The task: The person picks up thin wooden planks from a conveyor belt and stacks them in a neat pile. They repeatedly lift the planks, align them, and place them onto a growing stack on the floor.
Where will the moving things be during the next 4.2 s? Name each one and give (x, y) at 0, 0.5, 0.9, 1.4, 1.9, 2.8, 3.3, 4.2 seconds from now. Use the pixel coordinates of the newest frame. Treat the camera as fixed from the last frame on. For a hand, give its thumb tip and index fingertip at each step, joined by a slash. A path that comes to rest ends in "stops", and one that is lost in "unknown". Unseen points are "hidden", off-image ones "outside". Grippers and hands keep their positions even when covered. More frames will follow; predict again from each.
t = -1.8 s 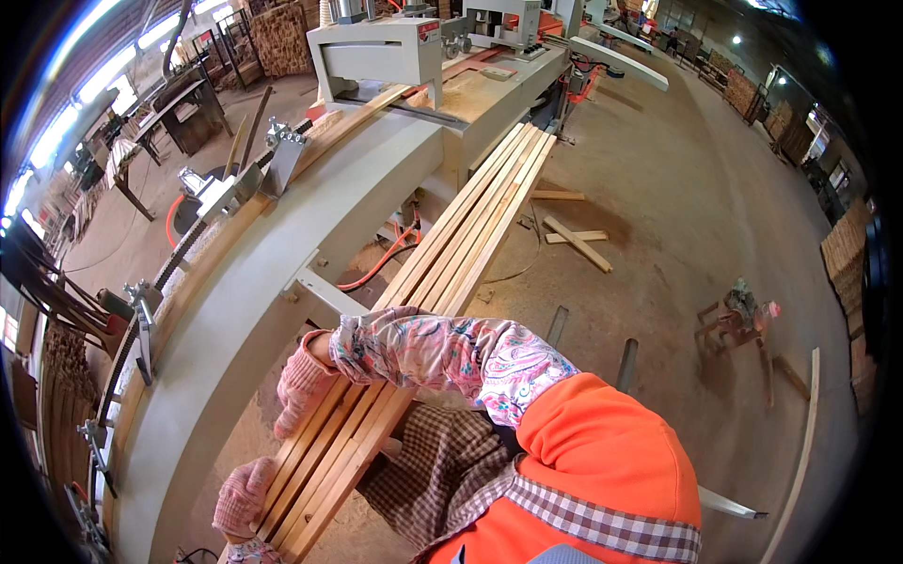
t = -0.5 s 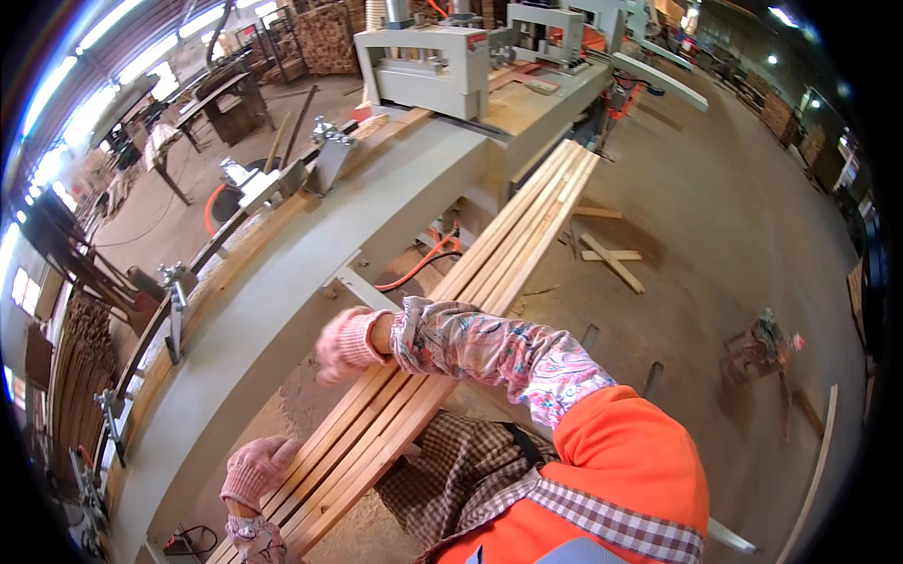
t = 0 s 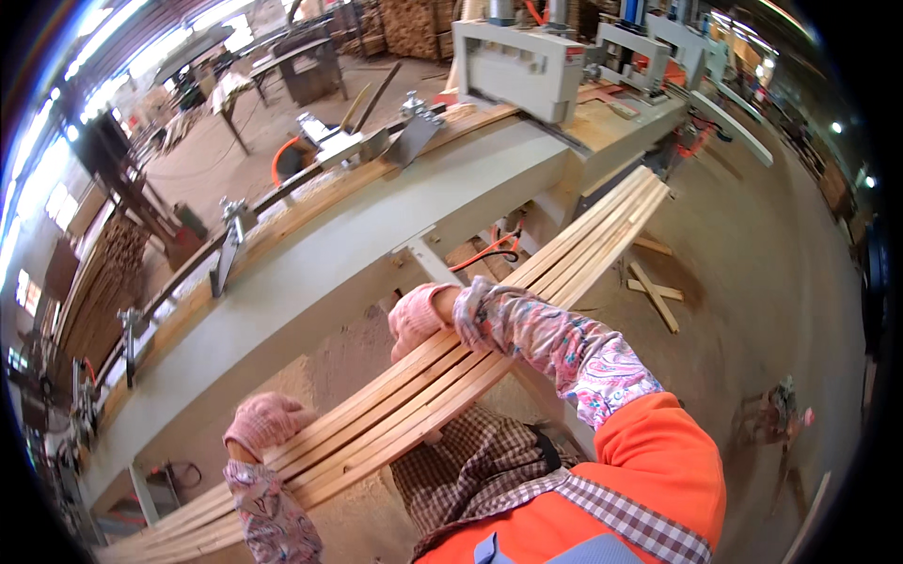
long thin wooden plank: (289, 226) (305, 290) (326, 325) (356, 366) (374, 365) (373, 375) stops
left hand: (308, 420)/(299, 423) (295, 354)/(265, 331) (285, 350)/(262, 351) (280, 394)/(271, 403) (323, 396)/(322, 412) (517, 520)/(514, 520) (531, 533)/(531, 506) (330, 387)/(319, 403)
right hand: (395, 363)/(406, 348) (357, 330)/(353, 308) (355, 314)/(344, 280) (344, 314)/(343, 291) (371, 364)/(398, 351) (373, 361)/(407, 346) (377, 348)/(398, 342) (382, 345)/(399, 333)

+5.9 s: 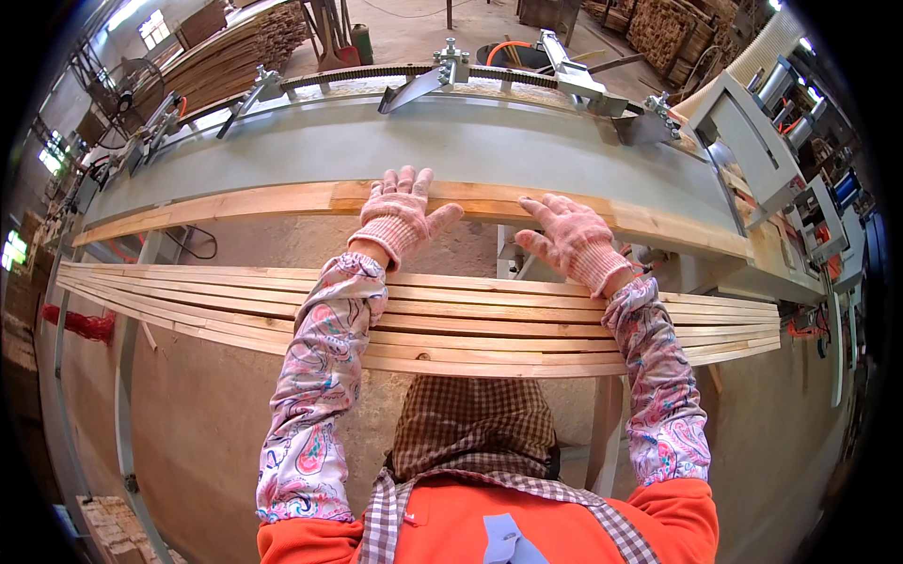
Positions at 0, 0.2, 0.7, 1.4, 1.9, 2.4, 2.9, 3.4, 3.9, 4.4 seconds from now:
long thin wooden plank: (459, 200) (459, 205) (471, 264) (515, 279) stops
long thin wooden plank: hidden hidden hidden (577, 116) (577, 116) (577, 116) (577, 116) (577, 116) (497, 204) (485, 254)
left hand: (457, 210)/(423, 173) (457, 198)/(423, 178) (395, 236)/(414, 225) (414, 256)/(418, 250) (419, 264)/(425, 262) (434, 267)/(438, 268) (443, 265)/(429, 263) (455, 242)/(446, 219) (437, 206)/(411, 166) (435, 212)/(396, 213)
right hand: (520, 235)/(530, 200) (524, 230)/(533, 198) (511, 235)/(516, 232) (515, 261)/(526, 269) (507, 247)/(523, 254) (511, 258)/(527, 263) (508, 278)/(516, 273) (508, 255)/(510, 257) (503, 235)/(510, 194) (500, 231)/(507, 192)

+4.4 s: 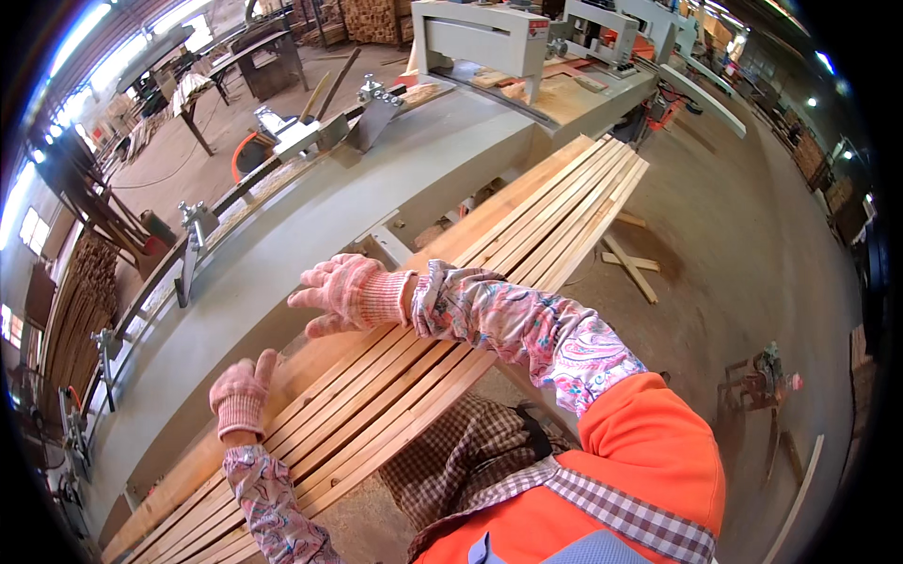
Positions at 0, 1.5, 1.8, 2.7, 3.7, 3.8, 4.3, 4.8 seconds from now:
long thin wooden plank: (323, 354) (346, 354) stops
long thin wooden plank: hidden (276, 200) (276, 200) (276, 200) (276, 200) (276, 200) (297, 331) (327, 348)
left hand: (268, 355)/(251, 376) (279, 393)/(277, 396) (277, 391)/(277, 395) (280, 393)/(276, 401) (292, 373)/(280, 372) (292, 365)/(270, 346) (261, 356)/(236, 348) (261, 362)/(251, 389)
right hand: (310, 334)/(297, 296) (322, 352)/(347, 336) (323, 352)/(346, 337) (330, 355)/(343, 339) (337, 348)/(334, 338) (331, 348)/(320, 328) (320, 351)/(293, 304) (310, 351)/(287, 312)

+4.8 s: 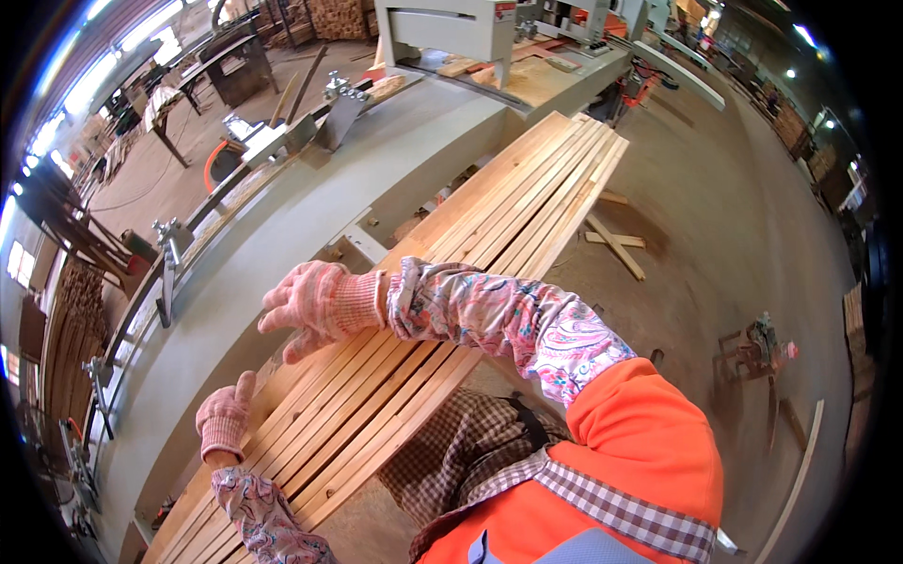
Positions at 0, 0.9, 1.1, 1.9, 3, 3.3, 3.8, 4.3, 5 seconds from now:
long thin wooden plank: (306, 358) (320, 353) (328, 341) (328, 341) (328, 341) (328, 341) hidden hidden hidden
long thin wooden plank: hidden (233, 213) (233, 213) (233, 213) (233, 213) (233, 213) (220, 383) (236, 404) (312, 347)
left hand: (246, 376)/(240, 404) (258, 398)/(254, 405) (245, 379)/(256, 411) (259, 409)/(260, 398) (280, 356)/(261, 341) (267, 349)/(229, 332) (265, 350)/(236, 347) (252, 346)/(245, 369) (264, 396)/(261, 370)
right hand: (291, 362)/(265, 324) (283, 348)/(316, 339) (289, 346)/(312, 338) (310, 347)/(313, 340) (303, 284)/(294, 270) (303, 276)/(280, 252) (311, 287)/(297, 266) (307, 295)/(317, 285) (308, 315)/(330, 303)

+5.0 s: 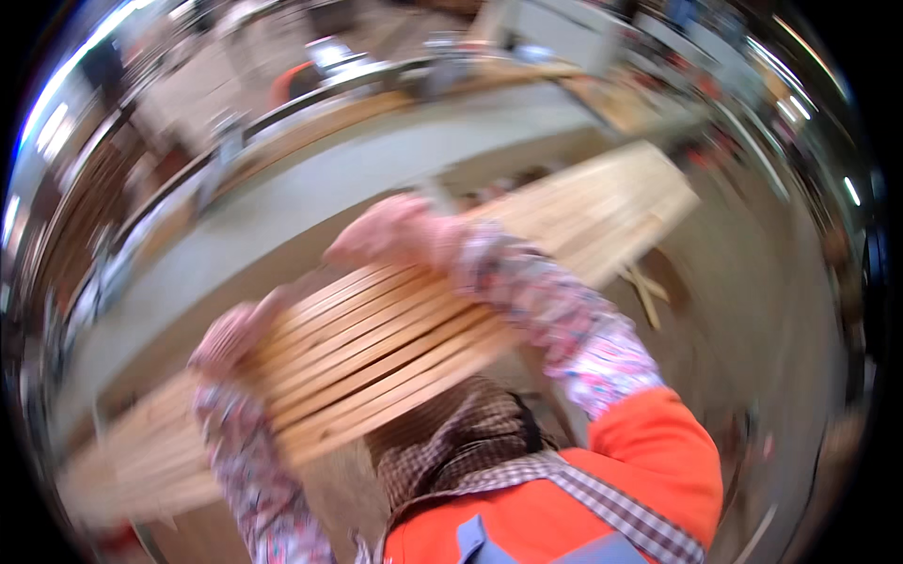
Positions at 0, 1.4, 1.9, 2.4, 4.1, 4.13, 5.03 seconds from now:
long thin wooden plank: hidden (271, 150) (271, 150) (271, 150) (329, 276) stops
left hand: (268, 327)/(273, 299) (229, 302)/(220, 311) (248, 317)/(240, 317) (250, 314)/(224, 291) (238, 302)/(227, 329) (238, 305)/(229, 327) (222, 294)/(231, 332)
right hand: (345, 253)/(367, 249) (336, 252)/(357, 244) (342, 230)/(352, 225) (344, 246)/(352, 237) (327, 251)/(357, 246) (328, 250)/(358, 246) (339, 194)/(360, 210)

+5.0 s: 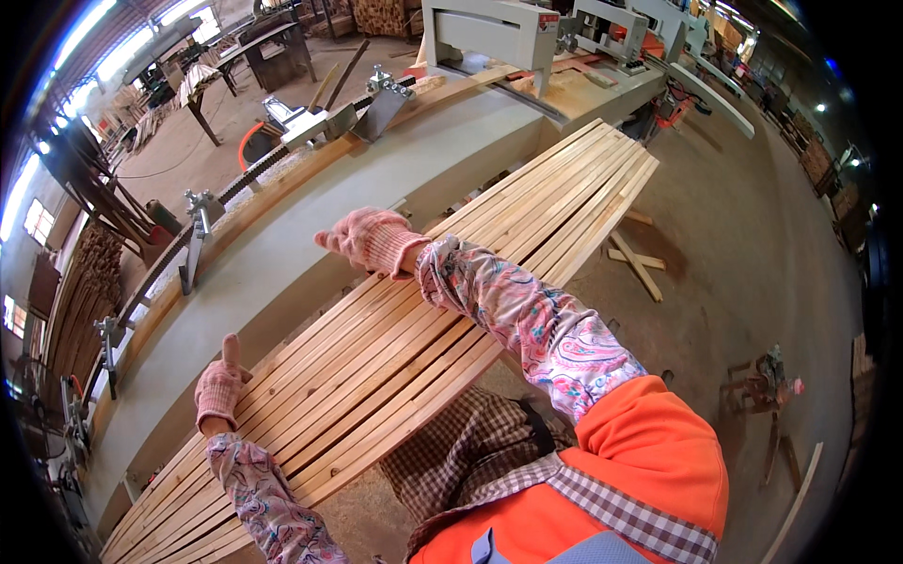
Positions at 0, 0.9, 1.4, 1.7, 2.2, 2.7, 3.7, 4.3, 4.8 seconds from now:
long thin wooden plank: (257, 207) (257, 207) (257, 207) (257, 207) (300, 301) (316, 307) (324, 308) stops
left hand: (231, 348)/(245, 381) (229, 341)/(245, 381) (246, 349)/(246, 380) (256, 358)/(245, 377) (248, 340)/(218, 323) (237, 332)/(231, 358) (231, 336)/(237, 372) (244, 349)/(238, 363) (243, 347)/(237, 356)
right hand: (321, 241)/(344, 251) (339, 267)/(367, 269) (342, 269)/(368, 272) (326, 247)/(339, 241) (319, 261)/(315, 229) (317, 258)/(328, 246) (323, 261)/(351, 252) (338, 250)/(358, 243) (338, 249)/(359, 247)

